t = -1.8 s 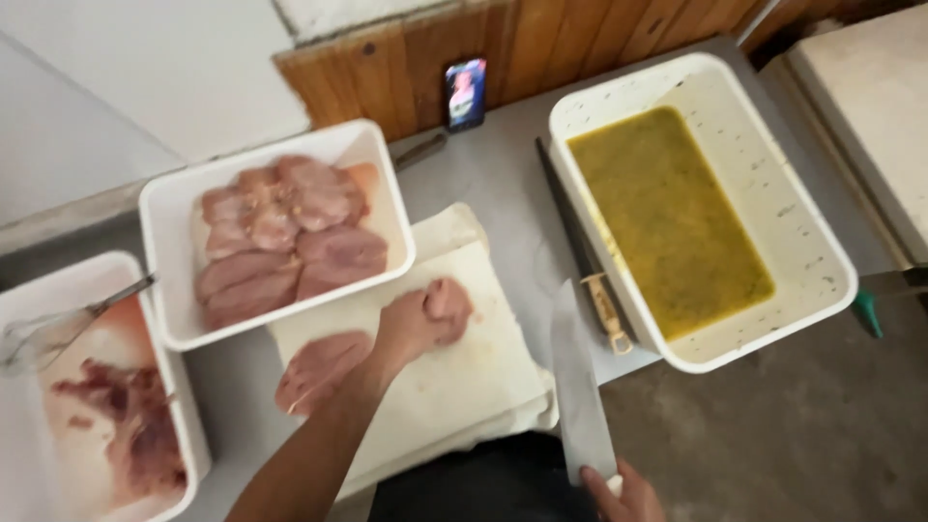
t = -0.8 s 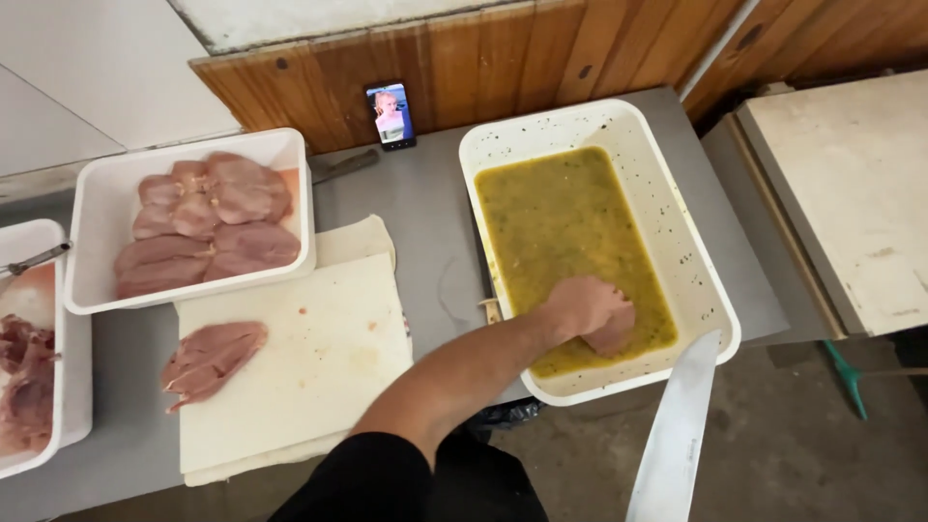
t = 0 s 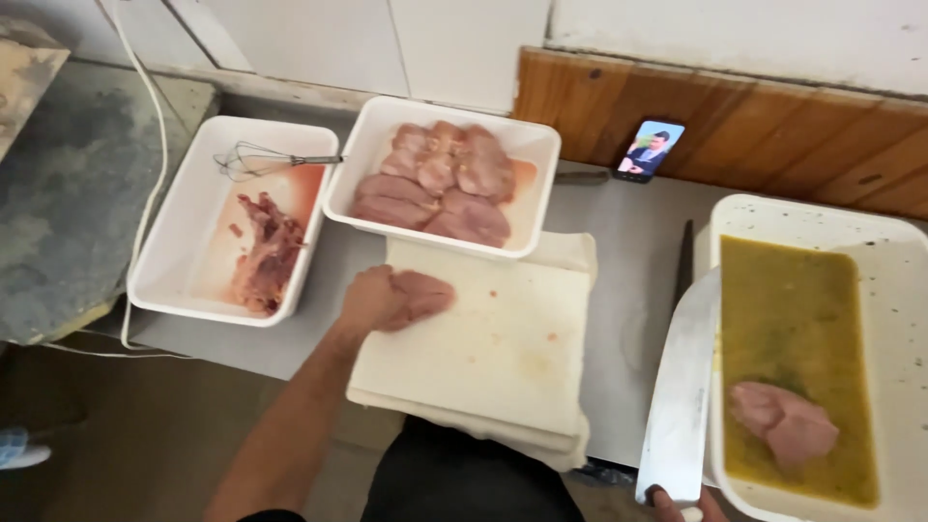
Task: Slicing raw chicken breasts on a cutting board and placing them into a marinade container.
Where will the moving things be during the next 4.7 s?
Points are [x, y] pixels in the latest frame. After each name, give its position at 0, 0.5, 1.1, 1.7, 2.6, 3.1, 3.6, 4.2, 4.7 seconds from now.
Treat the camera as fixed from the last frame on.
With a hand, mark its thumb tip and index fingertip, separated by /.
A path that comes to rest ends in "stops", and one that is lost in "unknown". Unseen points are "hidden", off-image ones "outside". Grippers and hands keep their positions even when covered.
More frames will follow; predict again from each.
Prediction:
large knife with white handle: [679, 403] [541, 386] [534, 453] [518, 470] [510, 429] [493, 369] [493, 391] [483, 335] [504, 420]
raw chicken breast: [410, 299] [444, 327] [461, 335] [458, 330] [458, 330] [458, 330] [458, 330] [458, 330] [428, 323]
left hand: [440, 300]/[404, 286] [428, 322]/[441, 312] [485, 374]/[489, 368] [469, 380]/[483, 358] [469, 367]/[468, 357] [464, 370]/[469, 357] [460, 368]/[466, 359] [467, 372]/[473, 357] [419, 339]/[423, 315]
right hand: [660, 492]/[659, 481] [510, 466]/[509, 475] outside outside [514, 515]/outside [499, 449]/[511, 461] [499, 475]/[515, 483] [496, 413]/[506, 413] [516, 506]/[528, 515]

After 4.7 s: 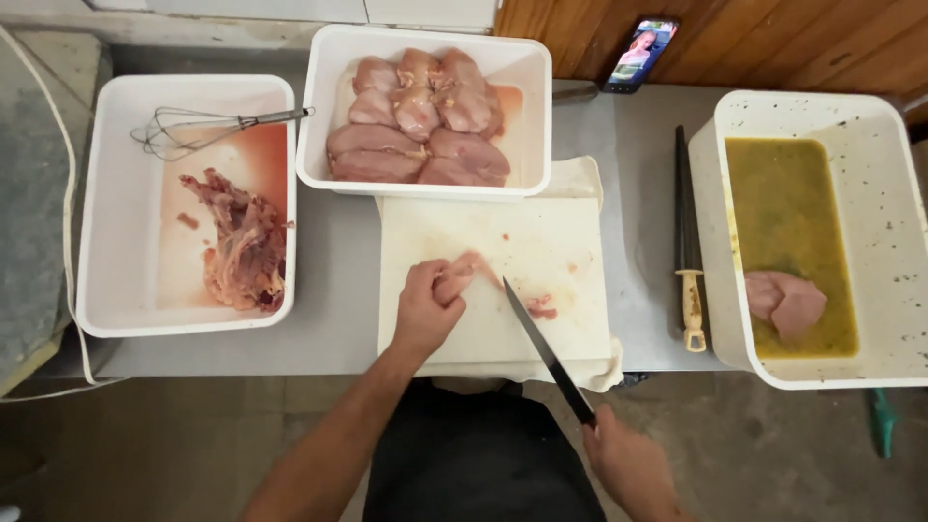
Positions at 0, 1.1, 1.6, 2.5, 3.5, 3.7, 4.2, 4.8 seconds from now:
large knife with white handle: [550, 357] [504, 320] [589, 312] [575, 315] [681, 352] [669, 359] [640, 362] [601, 341]
raw chicken breast: [454, 280] [412, 282] [452, 274] [452, 274] [562, 290] [574, 286] [553, 281] [549, 296]
small chicken trimmings: [541, 306] [541, 306] [521, 268] hidden hidden hidden hidden hidden
left hand: [456, 299]/[452, 273] [420, 294]/[401, 271] [510, 294]/[507, 257] [340, 289]/[327, 259] [546, 288]/[533, 268] [605, 306]/[598, 289] [579, 300]/[575, 268] [570, 306]/[572, 272]
right hand: [583, 431]/[595, 436] [537, 389]/[553, 397] [600, 405]/[613, 401] [596, 402]/[605, 390] [682, 442]/[697, 444] [677, 441]/[686, 442] [661, 447]/[669, 445] [602, 423]/[623, 377]

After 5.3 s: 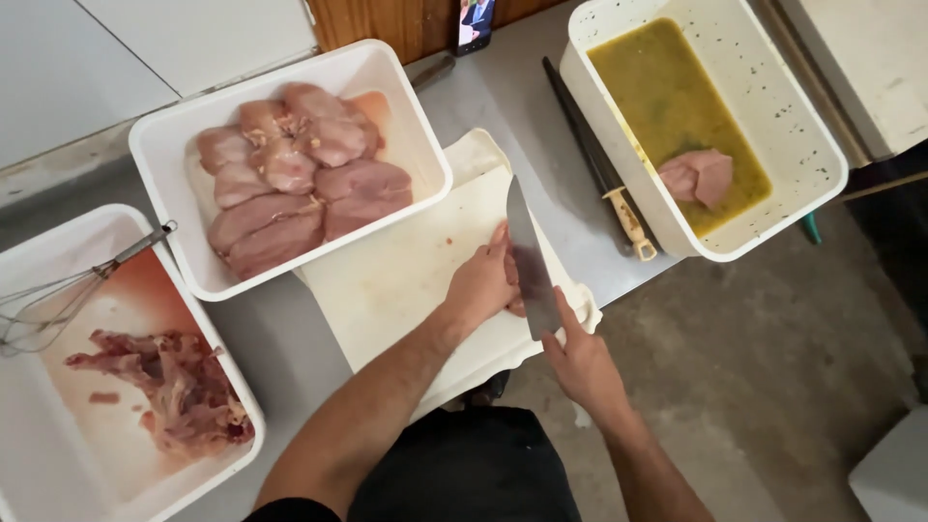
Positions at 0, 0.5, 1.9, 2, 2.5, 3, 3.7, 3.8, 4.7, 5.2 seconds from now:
large knife with white handle: [531, 267] [529, 275] [534, 271] [534, 274] [532, 336] [546, 384] [517, 331] [513, 327] [535, 377] [560, 297]
pointed raw chicken slice: hidden hidden hidden hidden hidden hidden [477, 264] [476, 266] [414, 263] [415, 272]
left hand: [525, 288]/[505, 223] [515, 289]/[502, 222] [552, 296]/[528, 256] [550, 297]/[527, 253] [549, 287]/[521, 251] [506, 277]/[499, 251] [476, 267]/[473, 273] [475, 266]/[472, 274] [427, 281]/[426, 257] [550, 324]/[546, 284]
right hand: [547, 340]/[557, 288] [549, 349]/[556, 295] [534, 342]/[548, 301] [541, 349]/[552, 305] [545, 386]/[552, 338] [590, 454]/[588, 400] [535, 408]/[545, 358] [528, 401]/[540, 352] [555, 463]/[570, 409] [601, 387]/[595, 339]

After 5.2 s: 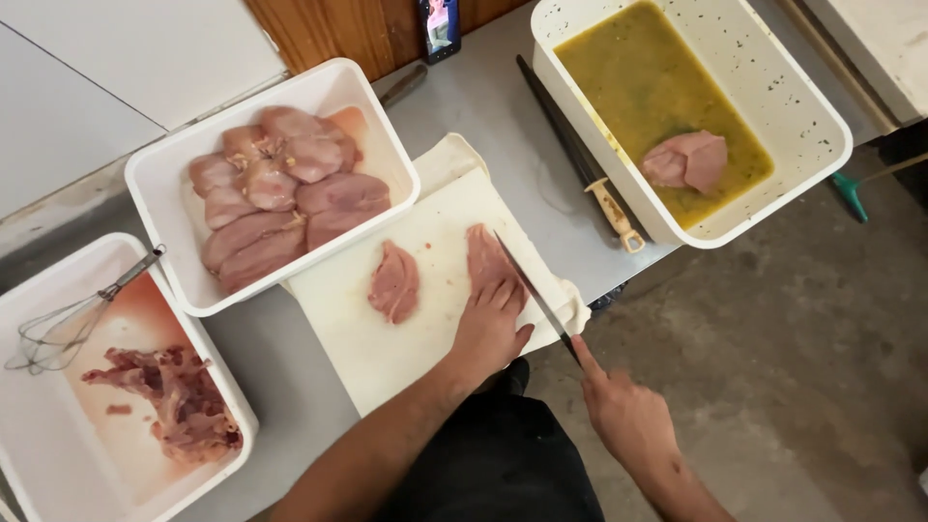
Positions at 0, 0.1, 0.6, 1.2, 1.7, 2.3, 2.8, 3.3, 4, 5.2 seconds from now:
large knife with white handle: [539, 299] [537, 299] [530, 279] [585, 317] [563, 344] [490, 322] [583, 244] [645, 326] [602, 262] [541, 238]
raw chicken breast: [493, 267] [493, 267] [493, 267] [493, 267] [493, 267] [493, 267] [493, 267] [508, 279] [519, 295] [501, 295]
left hand: [531, 327]/[524, 287] [531, 324]/[526, 283] [530, 325]/[527, 284] [533, 290]/[515, 293] [523, 306]/[519, 310] [104, 404]/[136, 397] [367, 319]/[360, 303] [521, 287]/[515, 281] [527, 297]/[531, 282] [515, 342]/[502, 297]
right hand: [587, 389]/[577, 339] [587, 388]/[577, 339] [590, 370]/[562, 316] [654, 398]/[639, 354] [654, 395]/[629, 359] [577, 352]/[559, 321] [616, 343]/[620, 322] [652, 416]/[654, 405] [608, 354]/[609, 349] [547, 304]/[557, 302]

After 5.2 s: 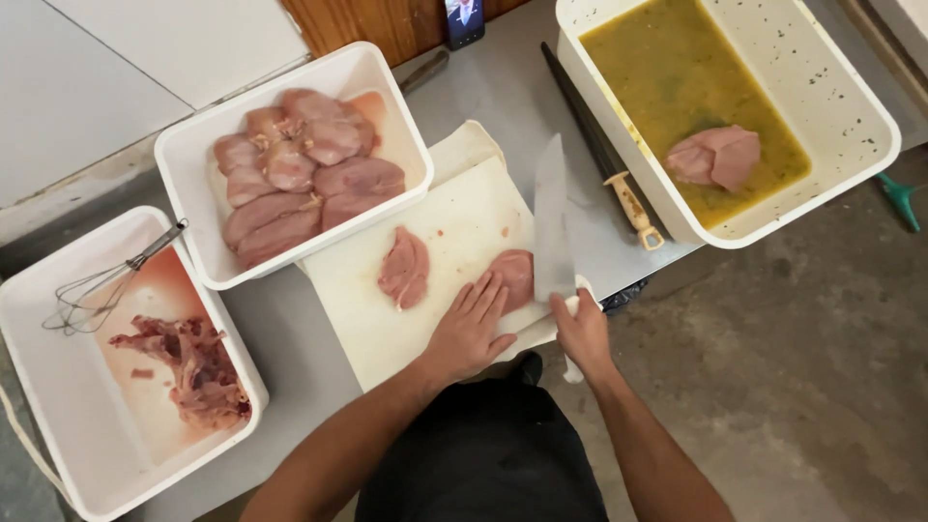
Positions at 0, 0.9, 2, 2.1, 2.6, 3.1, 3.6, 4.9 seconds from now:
large knife with white handle: [552, 229] [539, 270] [504, 320] [502, 326] [530, 387] [516, 341] [532, 378] [548, 237]
thin raw chicken slice: hidden hidden hidden hidden hidden [429, 300] [379, 285] [405, 263]
left hand: [517, 331]/[507, 286] [542, 324]/[527, 263] [546, 335]/[522, 264] [546, 334]/[521, 264] [514, 295]/[507, 271] [412, 288]/[419, 284] [367, 272]/[379, 285] [554, 302]/[520, 252]
right hand: [554, 296]/[565, 295] [537, 309]/[562, 307] [515, 383]/[544, 365] [517, 391]/[545, 373] [580, 456]/[594, 430] [547, 412]/[565, 408] [566, 447]/[576, 438] [543, 294]/[564, 291]

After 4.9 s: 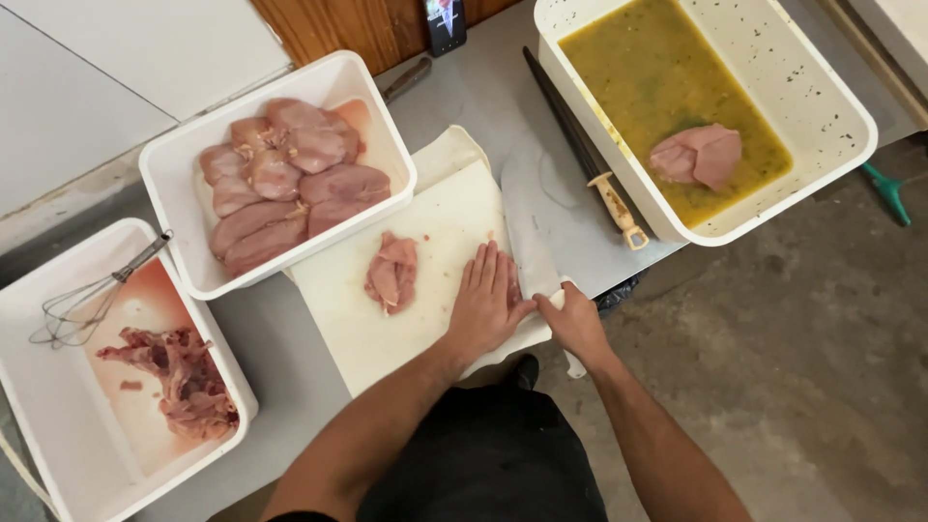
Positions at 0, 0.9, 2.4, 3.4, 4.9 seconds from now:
large knife with white handle: [532, 239] [507, 303] [497, 326] [549, 330] [534, 267]
thin raw chicken slice: hidden hidden [444, 295] [391, 273] [391, 274]
left hand: [538, 304]/[504, 255] [545, 301]/[510, 249] [431, 291]/[442, 288] [381, 307]/[400, 294] [500, 289]/[483, 262]
right hand: [527, 296]/[550, 293] [517, 364]/[545, 347] [526, 397]/[551, 387] [556, 408]/[572, 410] [522, 336]/[541, 340]

